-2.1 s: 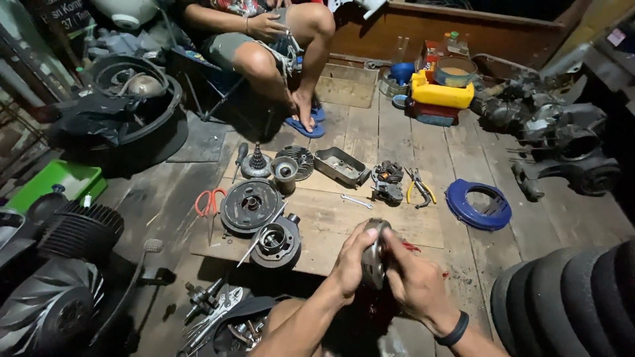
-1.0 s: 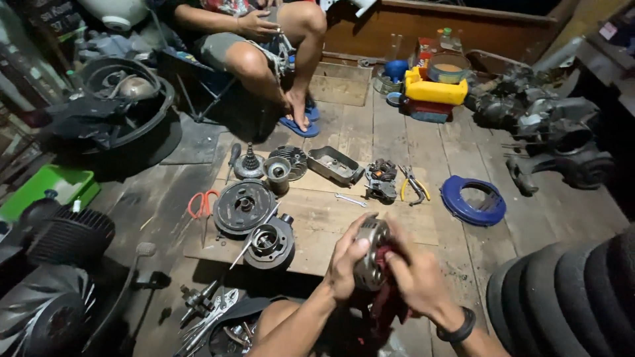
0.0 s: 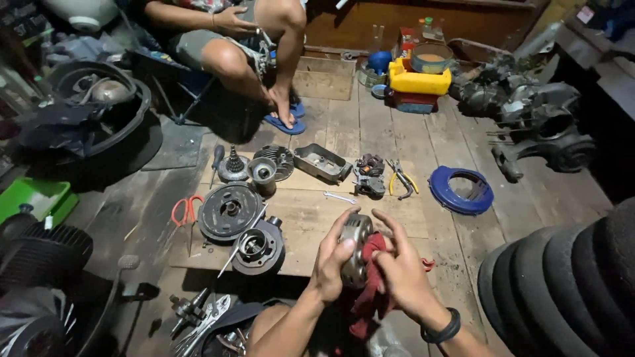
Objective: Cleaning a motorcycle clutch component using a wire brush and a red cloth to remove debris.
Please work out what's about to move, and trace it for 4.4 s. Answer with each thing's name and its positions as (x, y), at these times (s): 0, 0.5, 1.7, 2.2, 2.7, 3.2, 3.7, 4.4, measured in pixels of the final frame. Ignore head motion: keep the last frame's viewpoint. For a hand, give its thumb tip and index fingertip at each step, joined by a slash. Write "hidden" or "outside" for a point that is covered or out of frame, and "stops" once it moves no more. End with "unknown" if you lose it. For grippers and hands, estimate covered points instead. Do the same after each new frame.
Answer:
round metal clutch assembly: (355, 250) (347, 239) (355, 243) (370, 256) (370, 252) (374, 249) (367, 243) (369, 257)
red cloth: (373, 278) (385, 283) (409, 226) (393, 226) (392, 225) (401, 230) (411, 228) (383, 226)
left hand: (351, 243)/(360, 208) (312, 224)/(348, 207) (324, 224)/(363, 207) (358, 234)/(384, 235) (357, 230)/(381, 232) (350, 225)/(385, 221) (347, 226)/(375, 206) (360, 220)/(385, 233)
right hand: (374, 253)/(372, 212) (402, 249)/(397, 221) (389, 245)/(399, 212) (387, 224)/(384, 218) (378, 237)/(377, 216) (403, 219)/(393, 207) (393, 234)/(406, 216) (376, 235)/(380, 221)

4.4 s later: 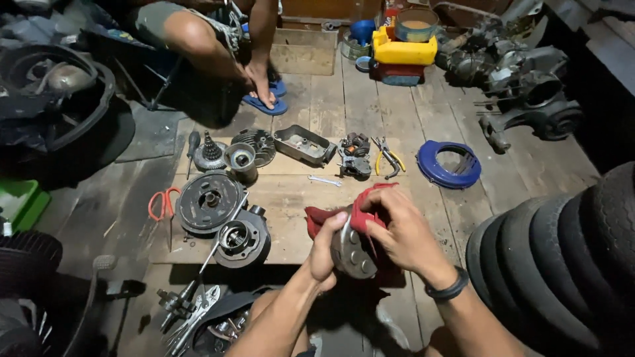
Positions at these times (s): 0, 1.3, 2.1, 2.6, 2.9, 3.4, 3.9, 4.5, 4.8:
round metal clutch assembly: (354, 246) (353, 241) (342, 237) (340, 234) (340, 233) (342, 234) (350, 244) stops
red cloth: (367, 213) (370, 207) (358, 213) (354, 211) (358, 208) (361, 211) (368, 220) stops
left hand: (344, 208)/(371, 219) (336, 209)/(367, 214) (323, 209)/(360, 209) (317, 211)/(351, 206) (315, 213)/(351, 202) (318, 212)/(356, 204) (335, 218)/(369, 216) (337, 219)/(367, 215) (345, 222)/(373, 220)
right hand: (360, 224)/(364, 208) (363, 224)/(365, 220) (355, 253)/(346, 236) (354, 253)/(343, 233) (358, 243)/(360, 223) (358, 247)/(358, 221) (364, 234)/(369, 208) (367, 230)/(367, 211) (368, 232)/(366, 213)

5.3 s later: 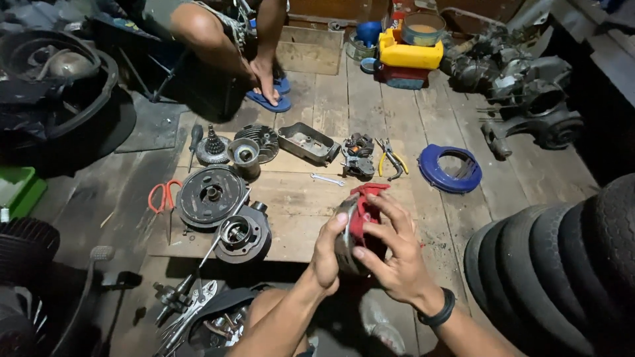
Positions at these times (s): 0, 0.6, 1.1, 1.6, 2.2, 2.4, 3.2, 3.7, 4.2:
round metal clutch assembly: (350, 236) (342, 228) (337, 228) (337, 227) (338, 220) (338, 221) (326, 220) (336, 226) (326, 220)
red cloth: (364, 211) (357, 219) (360, 216) (358, 218) (394, 217) (389, 243) (364, 221) (367, 229) (368, 227)
left hand: (343, 214)/(368, 207) (327, 205)/(362, 196) (317, 210)/(358, 196) (316, 206)/(352, 189) (304, 196)/(346, 180) (298, 201)/(339, 183) (292, 212)/(324, 187) (308, 213)/(335, 187) (289, 212)/(319, 185)
right hand: (355, 250)/(356, 226) (338, 259)/(339, 226) (336, 266)/(339, 235) (335, 273)/(343, 240) (420, 203)/(418, 198) (423, 208)/(419, 196) (354, 241)/(356, 227) (365, 242)/(362, 243) (368, 241)/(371, 236)

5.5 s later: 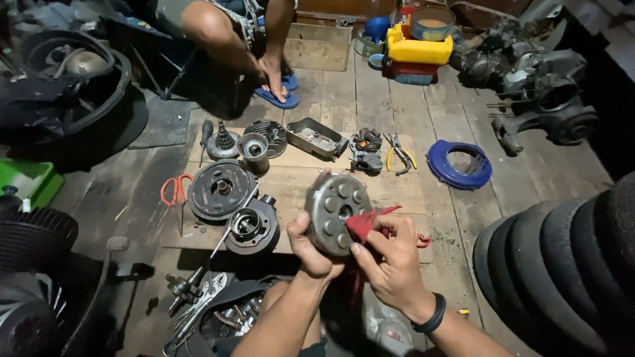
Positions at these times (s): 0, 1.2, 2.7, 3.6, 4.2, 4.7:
left hand: (303, 214)/(328, 175) (305, 209)/(328, 178) (299, 195)/(320, 177) (318, 192)/(352, 187) (315, 205)/(334, 184) (315, 205)/(336, 184)
right hand: (355, 244)/(352, 225) (342, 250)/(344, 229) (337, 248)/(349, 222) (337, 247)/(361, 226) (346, 247)/(344, 240) (339, 247)/(345, 226)

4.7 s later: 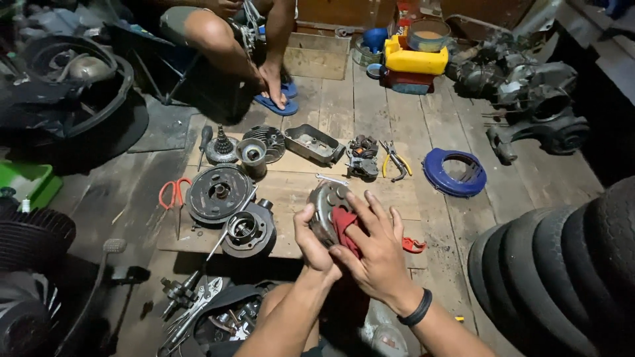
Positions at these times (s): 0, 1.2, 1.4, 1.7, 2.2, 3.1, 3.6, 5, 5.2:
round metal clutch assembly: (332, 213) (327, 208) (323, 208) (326, 207) (321, 207) (345, 220) (364, 215) (360, 226) (363, 227)
red cloth: (346, 228) (385, 241) (386, 241) (370, 239) (376, 234) (368, 254) (392, 228) (388, 242) (386, 252)
left hand: (310, 207)/(331, 187) (294, 200)/(327, 177) (291, 199)/(325, 174) (288, 199)/(321, 174) (284, 199)/(316, 173) (310, 221)/(339, 175) (337, 194)/(356, 196) (349, 217)/(349, 216) (354, 217)/(351, 216)
right hand: (332, 248)/(339, 228) (425, 233)/(419, 225) (425, 227)/(423, 206) (394, 222)/(385, 198) (407, 210)/(404, 193) (374, 217)/(361, 205) (391, 206)/(389, 210) (386, 224)/(382, 214) (386, 228)/(383, 216)

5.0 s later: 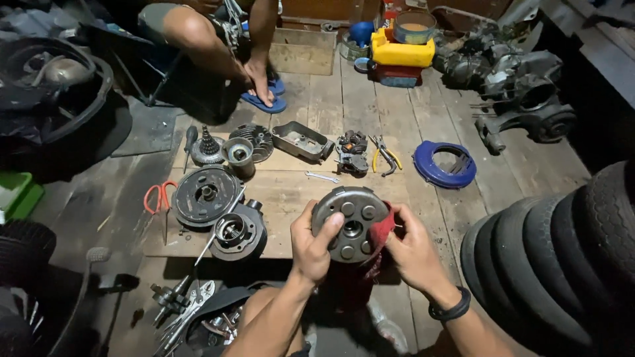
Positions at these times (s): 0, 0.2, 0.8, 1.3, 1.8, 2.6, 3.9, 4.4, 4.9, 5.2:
round metal clutch assembly: (350, 225) (353, 227) (357, 229) (356, 230) (357, 230) (344, 233) (351, 244) stops
red cloth: (379, 241) (377, 250) (384, 230) (384, 228) (385, 229) (392, 232) (391, 270) (392, 250) (399, 263) (395, 270)
left hand: (338, 217)/(338, 216) (343, 216)/(341, 216) (358, 214)/(352, 216) (368, 217)/(350, 213) (369, 220)/(351, 214) (344, 218)/(333, 215) (360, 237)/(346, 222) (357, 235)/(344, 223) (362, 237)/(347, 225) (357, 234)/(343, 222)
right hand: (376, 223)/(372, 212) (377, 227)/(373, 214) (376, 212)/(375, 216) (374, 220)/(382, 216) (373, 219)/(384, 217) (393, 209)/(392, 210) (389, 226)/(388, 236) (386, 220)/(385, 215) (397, 220)/(394, 214) (391, 233)/(394, 229)

